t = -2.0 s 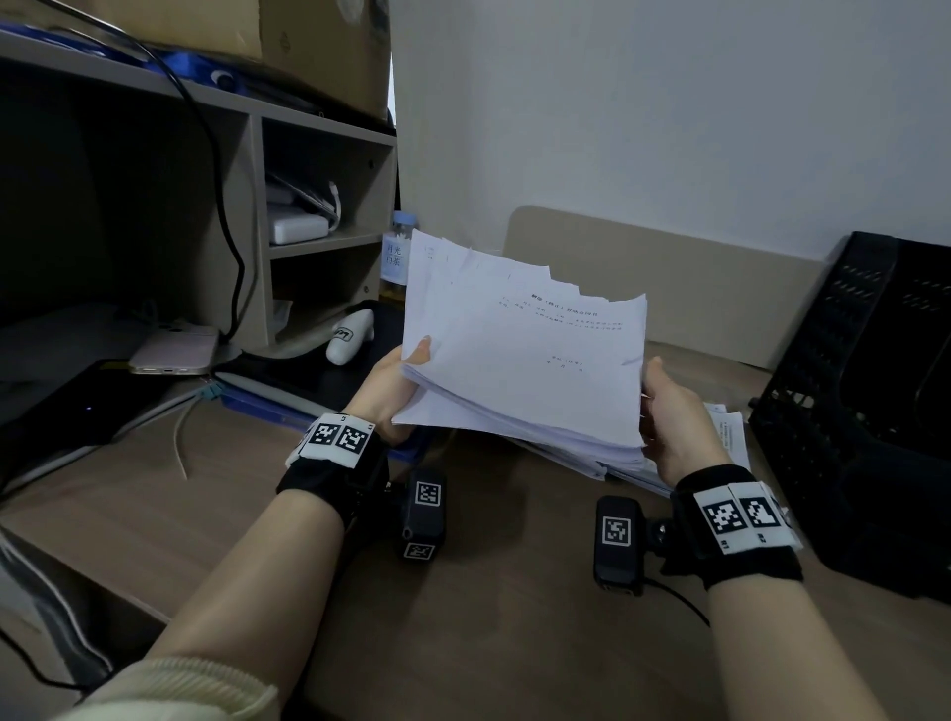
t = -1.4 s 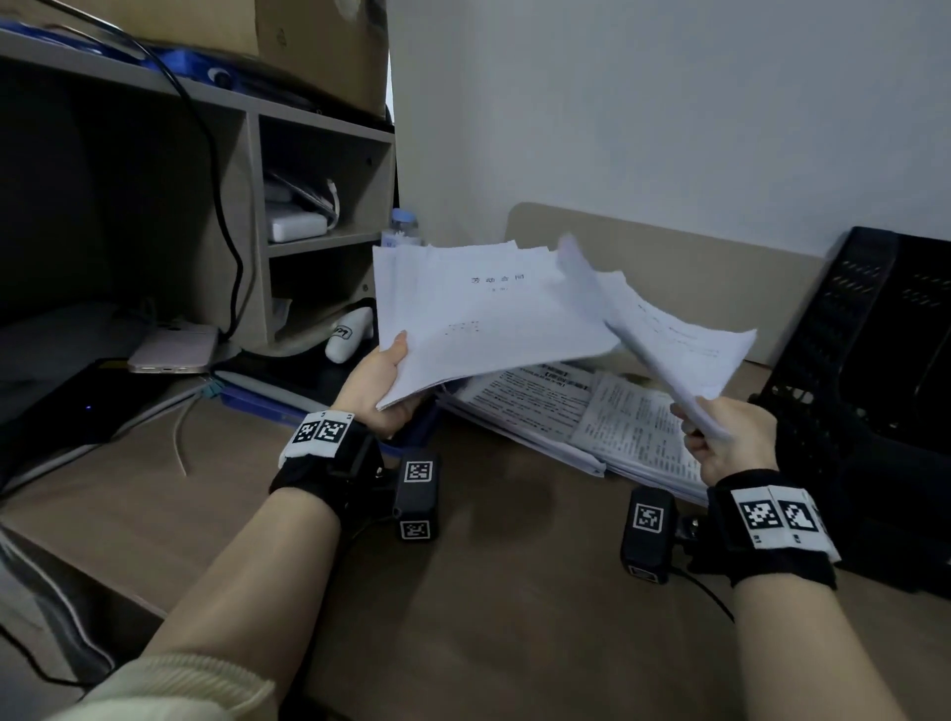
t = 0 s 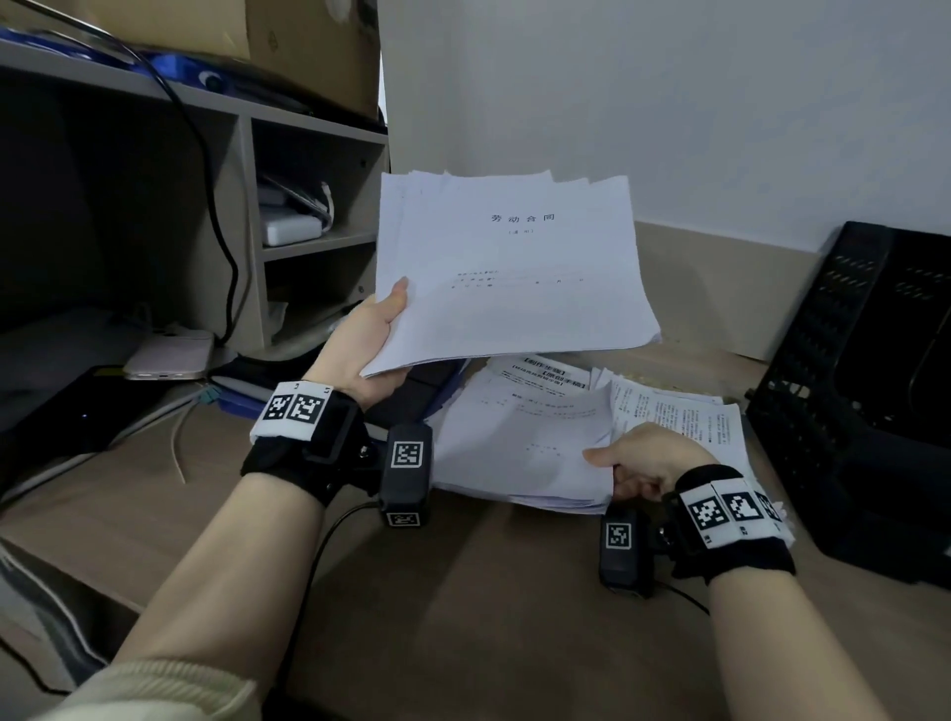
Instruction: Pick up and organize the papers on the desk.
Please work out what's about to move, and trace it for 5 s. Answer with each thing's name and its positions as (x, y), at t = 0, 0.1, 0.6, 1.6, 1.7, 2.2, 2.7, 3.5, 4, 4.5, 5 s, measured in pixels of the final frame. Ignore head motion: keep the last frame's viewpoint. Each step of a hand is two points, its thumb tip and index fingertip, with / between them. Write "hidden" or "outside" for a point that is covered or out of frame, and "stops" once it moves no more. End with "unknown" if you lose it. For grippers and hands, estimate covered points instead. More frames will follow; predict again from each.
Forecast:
thick paper bundle with short note on top: (525, 442) (529, 444) (526, 493) (526, 493) (526, 493) (526, 493) (526, 493) hidden hidden hidden hidden
contract document with title page: (517, 271) (529, 265) (550, 321) (535, 363) (538, 362) (568, 355) (641, 332) (531, 465) (534, 463) (526, 488) (526, 488)
document with typed paragraphs: hidden hidden hidden hidden hidden hidden (469, 280) (519, 303) (517, 306) (523, 323) (530, 354)
left hand: (408, 281)/(431, 284) (415, 275)/(438, 275) (454, 320)/(477, 324) (449, 342)/(457, 354) (449, 342)/(459, 354) (438, 337)/(458, 348) (419, 324)/(441, 332) (434, 324)/(454, 329) (435, 328)/(456, 333) (440, 336)/(459, 341) (450, 349)/(467, 355)
right hand: (584, 457)/(604, 465) (578, 459)/(610, 479) (578, 457)/(592, 493) (632, 369)/(614, 355) (638, 369)/(630, 357) (648, 387)/(646, 408) (667, 398)/(657, 410) (597, 434)/(613, 464) (605, 461)/(620, 486) (632, 421)/(623, 461) (623, 367)/(600, 367)

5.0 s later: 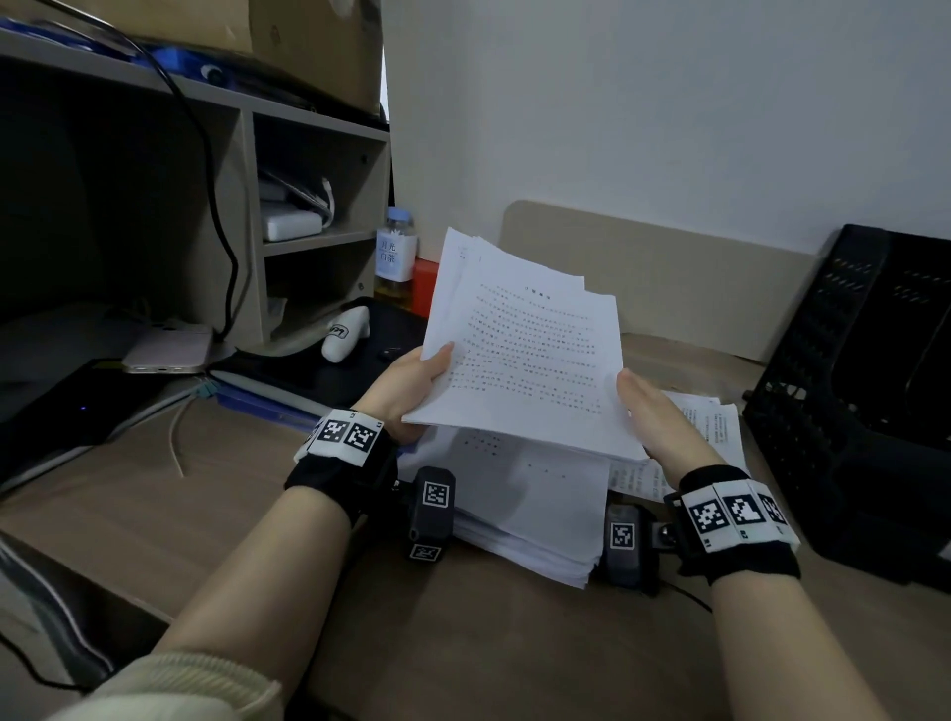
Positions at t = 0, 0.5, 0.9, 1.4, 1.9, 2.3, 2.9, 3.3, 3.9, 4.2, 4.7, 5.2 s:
document with typed paragraphs: (530, 352) (531, 354) (583, 340) (571, 383) (525, 462) (524, 469) (515, 494) stops
table form with dark stripe: hidden hidden hidden (493, 264) (510, 288) (524, 314) (524, 343) (540, 364) (554, 372) (568, 384) (660, 413) (659, 452)
faintly printed form sheet: hidden hidden hidden hidden hidden hidden hidden hidden hidden hidden (482, 316) (446, 307)
left hand: (450, 347)/(466, 353) (452, 343)/(471, 354) (431, 327)/(454, 337) (408, 308)/(430, 308) (420, 316)/(446, 319) (431, 326)/(455, 329) (435, 334)/(452, 349) (455, 345)/(466, 364) (457, 345)/(472, 361) (478, 357)/(486, 364) (456, 354)/(456, 363) (431, 351)/(436, 351)
right hand: (623, 367)/(599, 367) (616, 375)/(616, 394) (664, 379)/(657, 395) (662, 412)/(652, 419) (596, 460)/(606, 467) (600, 448)/(607, 469) (629, 424)/(621, 432) (619, 387)/(610, 408) (642, 389)/(638, 399) (666, 396)/(661, 408) (752, 461)/(737, 473) (768, 506)/(759, 520)

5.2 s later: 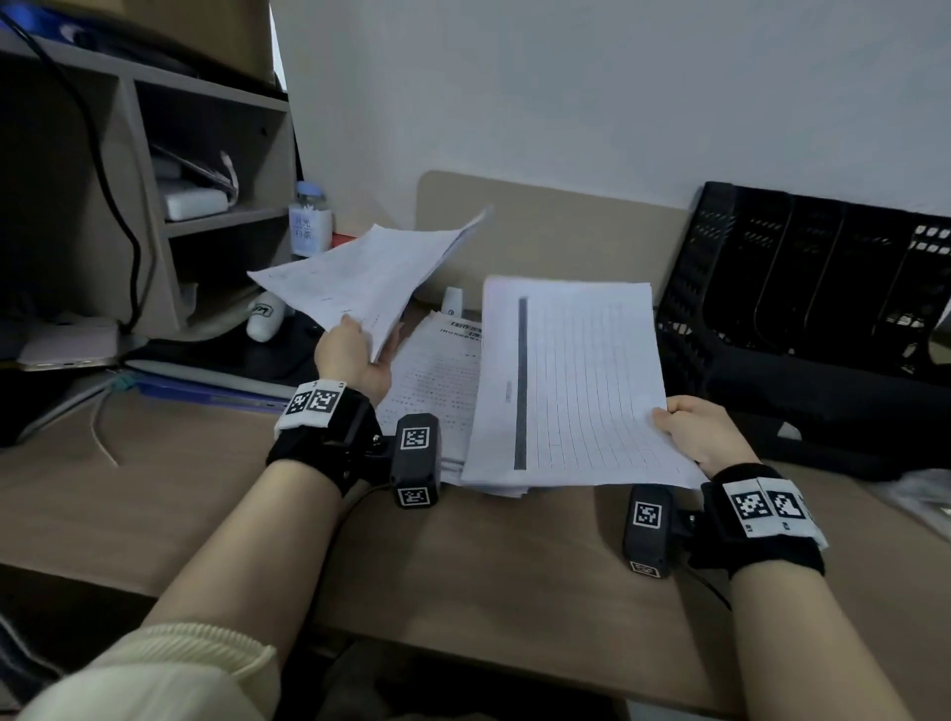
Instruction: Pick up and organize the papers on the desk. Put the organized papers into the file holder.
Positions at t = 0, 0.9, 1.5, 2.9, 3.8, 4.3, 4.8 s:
table form with dark stripe: (572, 384) (562, 460) (562, 460) hidden hidden hidden hidden
faintly printed form sheet: (371, 275) (539, 377) (542, 418) (539, 463) stops
paper stack with bold headings: (453, 327) (453, 327) (453, 327) (453, 327) (453, 327) (453, 327) (479, 313)
left hand: (362, 317)/(367, 318) (482, 378)/(482, 385) (490, 390)/(455, 376) (533, 407)/(527, 420) (471, 288)/(467, 303) unknown
right hand: (658, 414)/(652, 426) (650, 391)/(629, 432) (633, 397)/(629, 428) (543, 418)/(551, 436) (514, 309)/(507, 315) (505, 344)/(505, 350) (519, 350)/(517, 352)

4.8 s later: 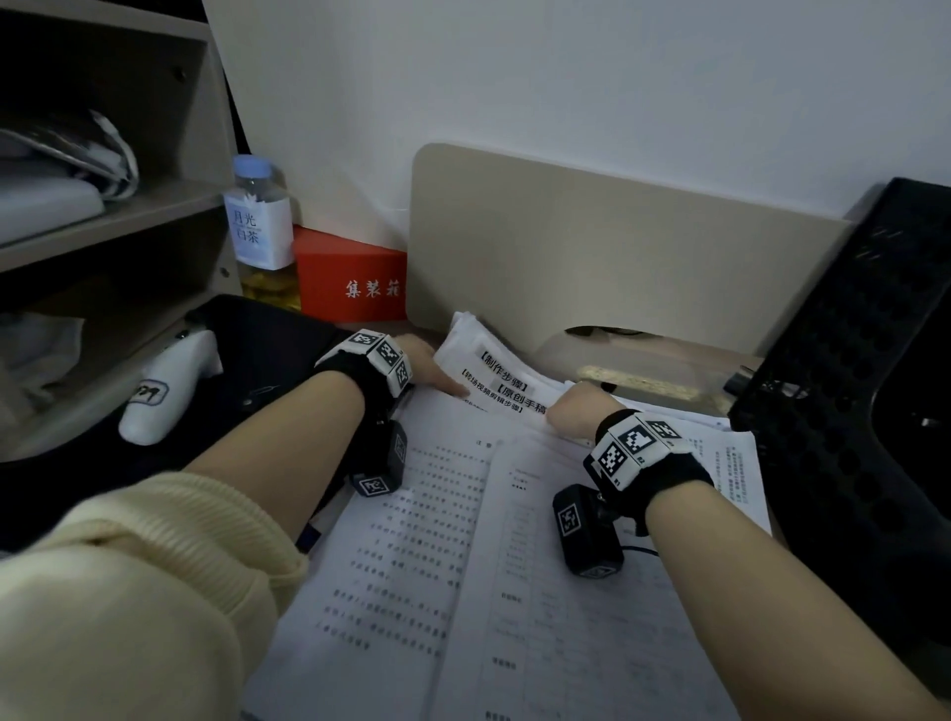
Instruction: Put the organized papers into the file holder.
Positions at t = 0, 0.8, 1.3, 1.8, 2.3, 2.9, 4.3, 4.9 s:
paper stack with bold headings: (498, 379) (465, 238) (530, 301) (575, 422) (570, 401) (598, 389) outside outside
left hand: (467, 393)/(440, 381) (442, 207)/(433, 212) (438, 214)/(429, 205) (494, 337)/(491, 334) (522, 404)/(497, 385) (539, 381)/(506, 416) outside outside
right hand: (553, 418)/(550, 416) (537, 326)/(575, 346) (601, 313)/(626, 315) (641, 415)/(659, 389) (638, 429)/(641, 427) (644, 474)/(635, 455) outside outside/(943, 367)

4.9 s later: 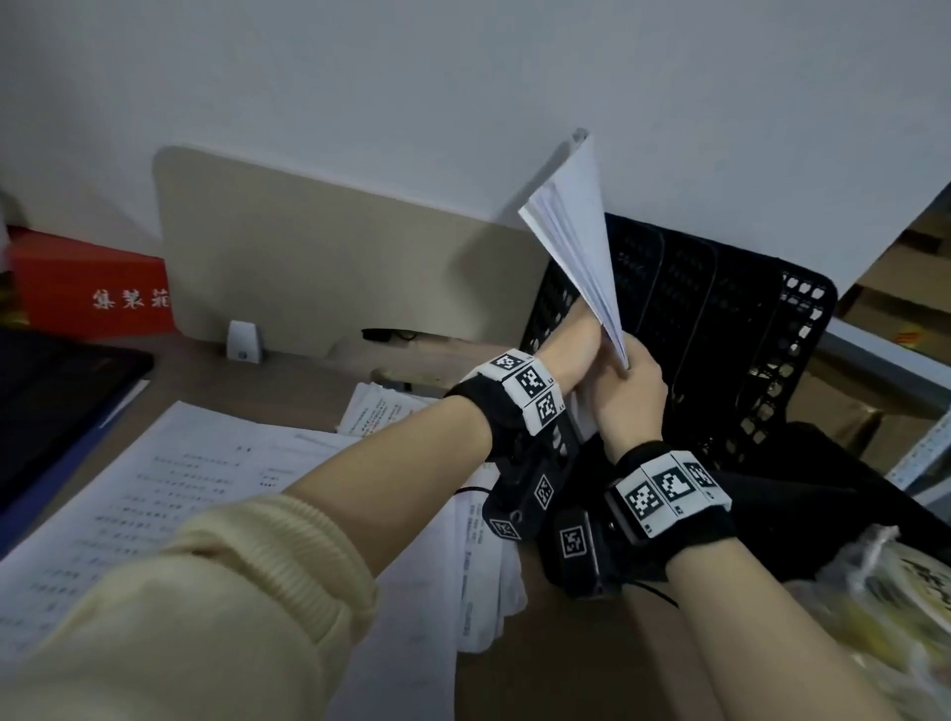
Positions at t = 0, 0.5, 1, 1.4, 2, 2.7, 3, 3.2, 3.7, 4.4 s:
paper stack with bold headings: (582, 260) (607, 349) (583, 364) stops
paper stack with dense text columns: (468, 513) (468, 513) (468, 513) (468, 513) (391, 432) (325, 337) (265, 264) (174, 267) outside (175, 540)
left hand: (600, 302)/(624, 334) (626, 324)/(632, 316) (490, 339)/(500, 337) (370, 392)/(369, 404) (378, 413)/(350, 415) (339, 311)/(332, 329) (323, 192)/(327, 204) (289, 136)/(297, 149) (289, 303)/(257, 285) (337, 412)/(311, 390)
right hand: (600, 349)/(590, 339) (611, 351)/(611, 344) (503, 341)/(504, 292) (471, 439)/(504, 428) (483, 450)/(492, 451) (489, 360)/(479, 330) (513, 285)/(517, 243) (514, 259)/(523, 203) (446, 362)/(473, 326) (419, 428)/(418, 402)

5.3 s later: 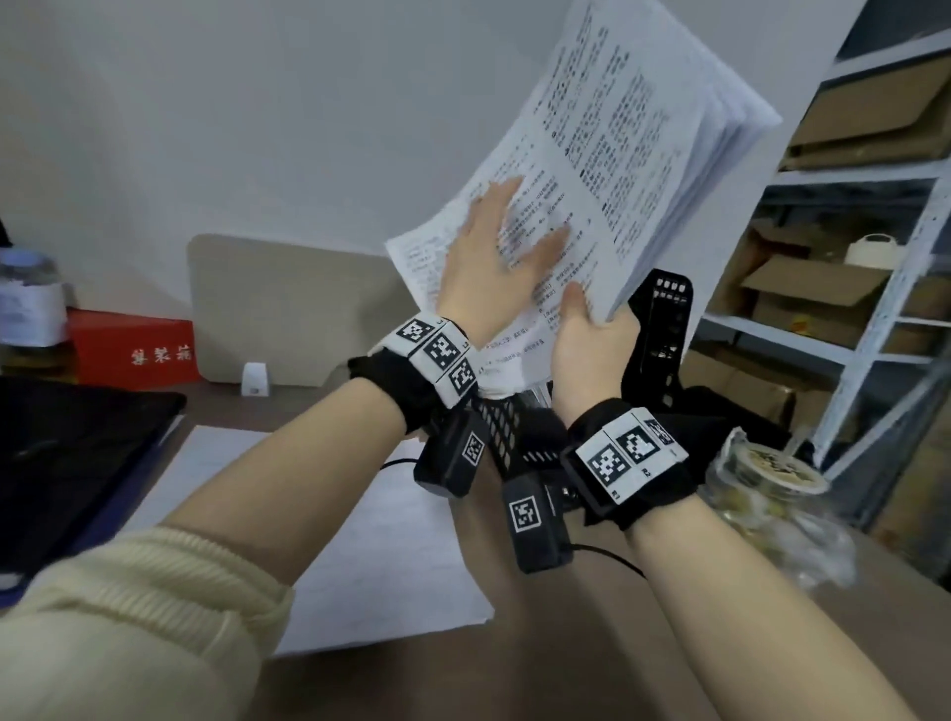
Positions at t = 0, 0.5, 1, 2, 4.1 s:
faintly printed form sheet: (379, 550) (379, 550) (379, 550) (379, 550) (336, 531)
paper stack with dense text columns: (587, 186) (720, 191) (655, 231) (598, 329) (560, 360)
left hand: (567, 227)/(513, 173) (739, 258)/(692, 230) (690, 266)/(664, 251) (631, 309)/(620, 322) (286, 447)/(258, 439)
right hand: (569, 278)/(572, 261) (684, 325)/(674, 302) (657, 328)/(650, 313) (608, 332)/(605, 343) (396, 475)/(401, 464)

